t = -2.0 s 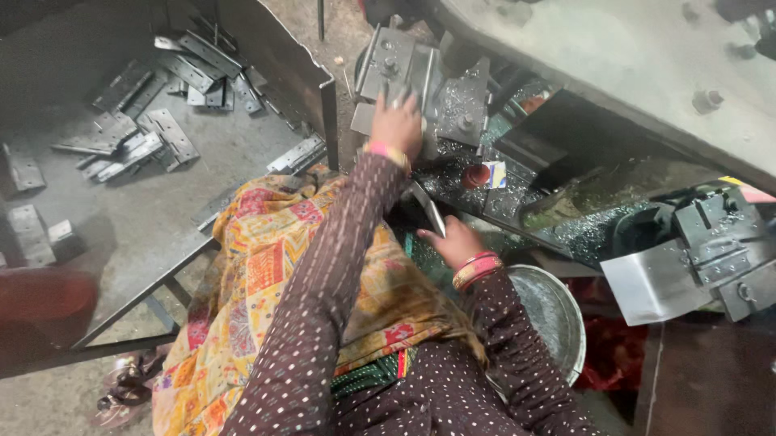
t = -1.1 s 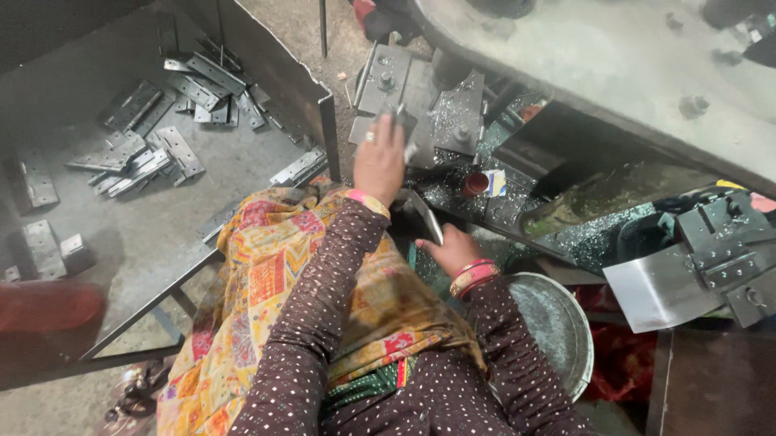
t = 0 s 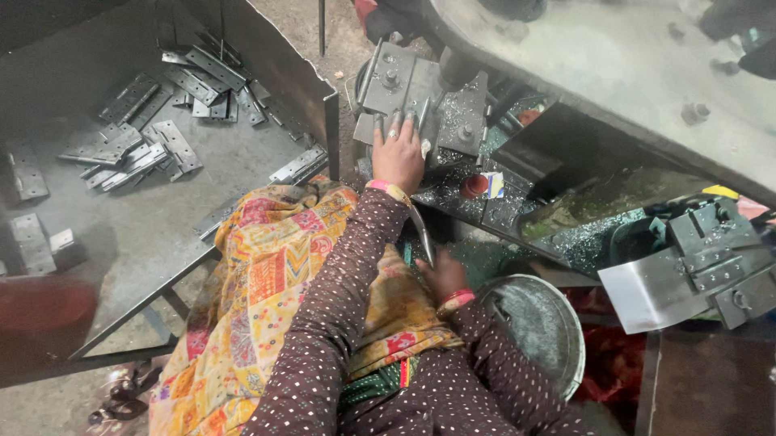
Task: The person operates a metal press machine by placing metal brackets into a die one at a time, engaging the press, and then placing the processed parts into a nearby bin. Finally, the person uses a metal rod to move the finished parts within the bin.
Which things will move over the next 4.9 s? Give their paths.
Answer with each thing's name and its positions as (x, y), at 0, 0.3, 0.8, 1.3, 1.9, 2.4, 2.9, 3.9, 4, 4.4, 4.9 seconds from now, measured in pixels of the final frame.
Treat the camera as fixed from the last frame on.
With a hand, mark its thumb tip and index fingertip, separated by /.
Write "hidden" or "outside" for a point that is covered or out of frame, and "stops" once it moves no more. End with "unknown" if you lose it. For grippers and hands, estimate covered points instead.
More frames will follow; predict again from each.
steel hinge bracket: (420, 120) (418, 121) (419, 107) (418, 78) (420, 87) stops
steel hinge bracket: (177, 147) (177, 147) (177, 147) (177, 147) (177, 147) (177, 147) (179, 152) (207, 179) (206, 174) (190, 163) (292, 169)
left hand: (415, 144)/(413, 129) (419, 150)/(411, 132) (412, 145)/(409, 130) (418, 133)/(416, 121) (416, 134)/(414, 124) (218, 172)/(198, 170) (209, 154)/(209, 152) (207, 182)/(190, 153) (211, 184)/(187, 148) (197, 175)/(187, 153) (275, 195)/(280, 187)
right hand: (416, 261)/(435, 256) (419, 254)/(443, 245) (417, 259)/(442, 247) (415, 253)/(441, 238) (431, 260)/(455, 252) (423, 261)/(448, 259) (425, 254)/(450, 255) (423, 254)/(447, 251) (424, 256)/(447, 250) (427, 255)/(449, 251) (415, 254)/(441, 251)

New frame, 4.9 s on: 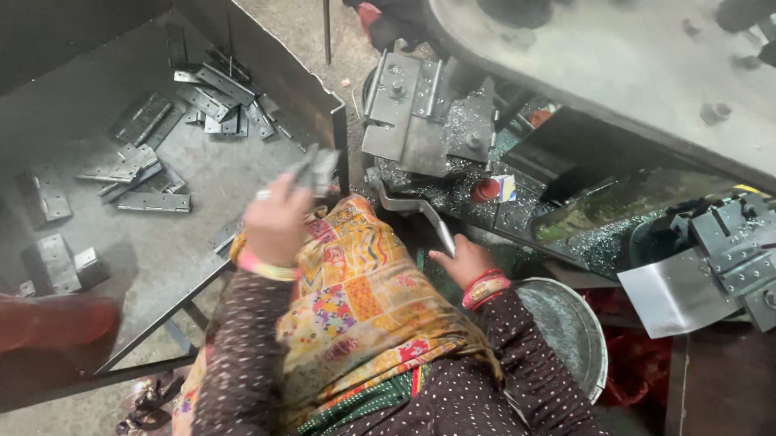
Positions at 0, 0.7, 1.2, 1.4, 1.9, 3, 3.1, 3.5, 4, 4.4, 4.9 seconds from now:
steel hinge bracket: (428, 88) (428, 88) (434, 67) (434, 57) hidden hidden hidden hidden hidden hidden hidden
steel hinge bracket: (315, 173) (425, 131) (425, 118) (427, 104) (428, 96) (431, 131) (437, 158) (438, 126) (409, 135) (427, 123) (425, 108)
left hand: (299, 199)/(304, 191) (420, 168)/(418, 154) (422, 158)/(419, 147) (426, 140)/(419, 126) (426, 134)/(423, 130) (423, 175)/(420, 163) (424, 186)/(423, 169) (439, 141)/(442, 122) (420, 161)/(393, 140) (427, 154)/(420, 136) (425, 137)/(420, 121)

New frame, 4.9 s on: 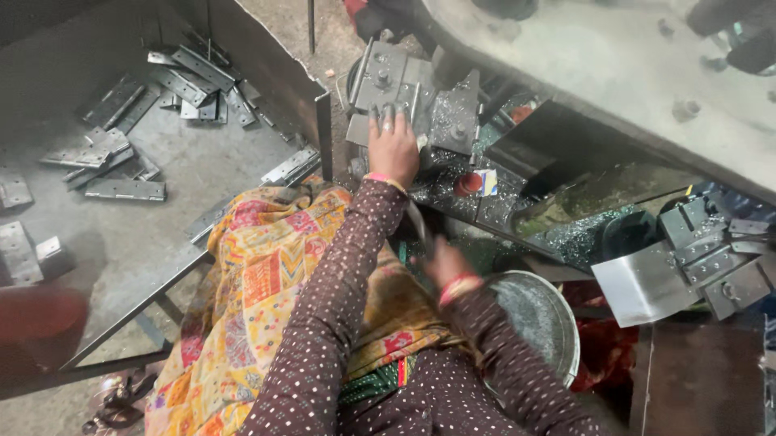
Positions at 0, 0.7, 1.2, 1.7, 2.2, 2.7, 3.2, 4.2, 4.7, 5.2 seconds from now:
bent steel lever handle: (416, 220) (414, 230) (424, 230) (433, 235) (434, 236) (436, 232) (427, 225) (425, 228) (426, 233) (424, 235)
steel hinge bracket: (409, 107) (409, 94) (413, 79) (423, 91) (423, 91) (423, 91) (423, 91) (423, 91) (424, 72) hidden
steel hinge bracket: (126, 190) (126, 190) (126, 190) (126, 190) (137, 218) (157, 218) (403, 170) (416, 131) (415, 129) (415, 115)
left hand: (409, 137)/(404, 120) (409, 137)/(404, 126) (414, 123)/(411, 120) (225, 174)/(207, 177) (175, 234)/(141, 227) (167, 232)/(130, 232) (385, 185)/(381, 163) (408, 166)/(407, 150) (411, 168)/(408, 152) (413, 149)/(407, 134)
right hand: (412, 259)/(435, 250) (411, 262)/(430, 255) (421, 263)/(440, 260) (429, 270)/(445, 268) (430, 269)/(450, 268) (430, 260)/(451, 253) (423, 257)/(446, 254) (418, 263)/(445, 250) (417, 268)/(441, 257) (415, 270)/(438, 260)

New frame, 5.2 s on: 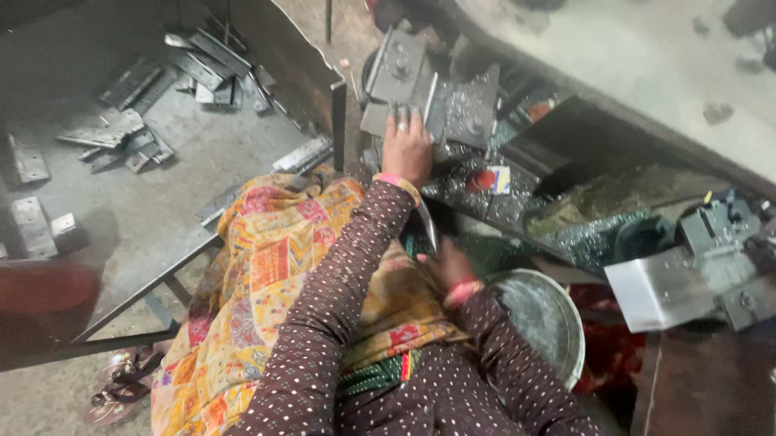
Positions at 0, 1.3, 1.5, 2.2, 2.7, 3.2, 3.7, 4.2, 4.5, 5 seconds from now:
bent steel lever handle: (427, 224) (433, 212) (436, 214) (433, 213) (432, 214) (427, 217) (428, 226) (427, 217) (432, 208) (433, 207)
steel hinge bracket: (426, 102) (433, 94) (436, 143) (420, 112) (425, 122) (427, 108) (430, 100) (427, 85) (427, 79) (431, 73)
left hand: (421, 137)/(416, 122) (426, 140)/(423, 129) (424, 180)/(423, 159) (428, 132)/(418, 114) (439, 156)/(422, 138) (424, 152)/(420, 133) (424, 135)/(419, 121) (427, 120)/(423, 109) (426, 118)/(422, 107) (424, 112)/(423, 101)
right hand: (417, 258)/(440, 250) (425, 243)/(452, 236) (424, 244)/(454, 237) (423, 243)/(449, 238) (421, 243)/(448, 237) (420, 258)/(442, 249) (420, 259)/(439, 249) (422, 246)/(442, 240) (424, 242)/(449, 232) (425, 242)/(450, 231)

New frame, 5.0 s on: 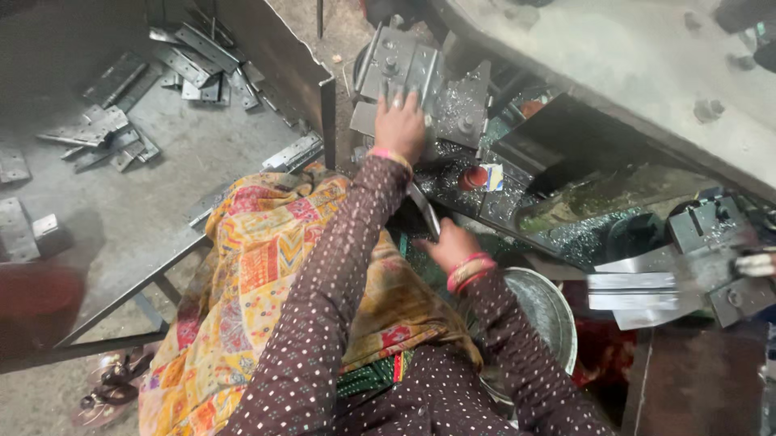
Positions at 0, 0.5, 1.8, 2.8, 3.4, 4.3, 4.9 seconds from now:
steel hinge bracket: (422, 75) (417, 70) (417, 70) (417, 70) (417, 70) (417, 70) (423, 48)
steel hinge bracket: (75, 133) hidden (69, 181) (383, 120) (411, 115) (411, 112) (409, 101)
left hand: (415, 114)/(415, 103) (398, 137)/(400, 129) (128, 200)/(114, 185) (394, 167)/(382, 134) (409, 161)/(410, 133) (402, 146)/(400, 129) (406, 139)/(401, 125)
right hand: (416, 245)/(441, 234) (418, 252)/(439, 239) (419, 256)/(440, 259) (411, 240)/(435, 230) (409, 242)/(435, 231) (408, 240)/(436, 224) (412, 229)/(437, 218)

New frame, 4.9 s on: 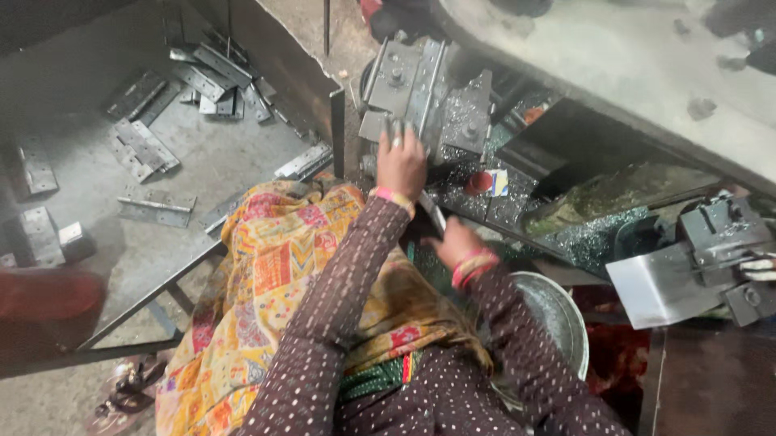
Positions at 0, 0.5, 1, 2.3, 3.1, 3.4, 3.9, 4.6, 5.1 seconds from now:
bent steel lever handle: (433, 212) (431, 216) (427, 218) (430, 218) (427, 223) (425, 228) (423, 228) (430, 213) (443, 234)
steel hinge bracket: (420, 115) (423, 105) (422, 89) (437, 124) (418, 125) (420, 124) (417, 110) (417, 83) (414, 101)
left hand: (417, 152)/(412, 139) (419, 146)/(414, 133) (419, 134)/(418, 124) (430, 148)/(432, 135) (416, 159)/(414, 141) (416, 158)/(412, 142) (412, 153)/(409, 139) (415, 129)/(414, 117) (373, 155)/(362, 136)
right hand: (426, 239)/(451, 228) (428, 248)/(451, 235) (423, 252)/(447, 240) (420, 246)/(449, 239) (420, 254)/(443, 248) (419, 262)/(442, 249) (416, 267)/(437, 256) (423, 244)/(450, 234) (436, 266)/(458, 254)

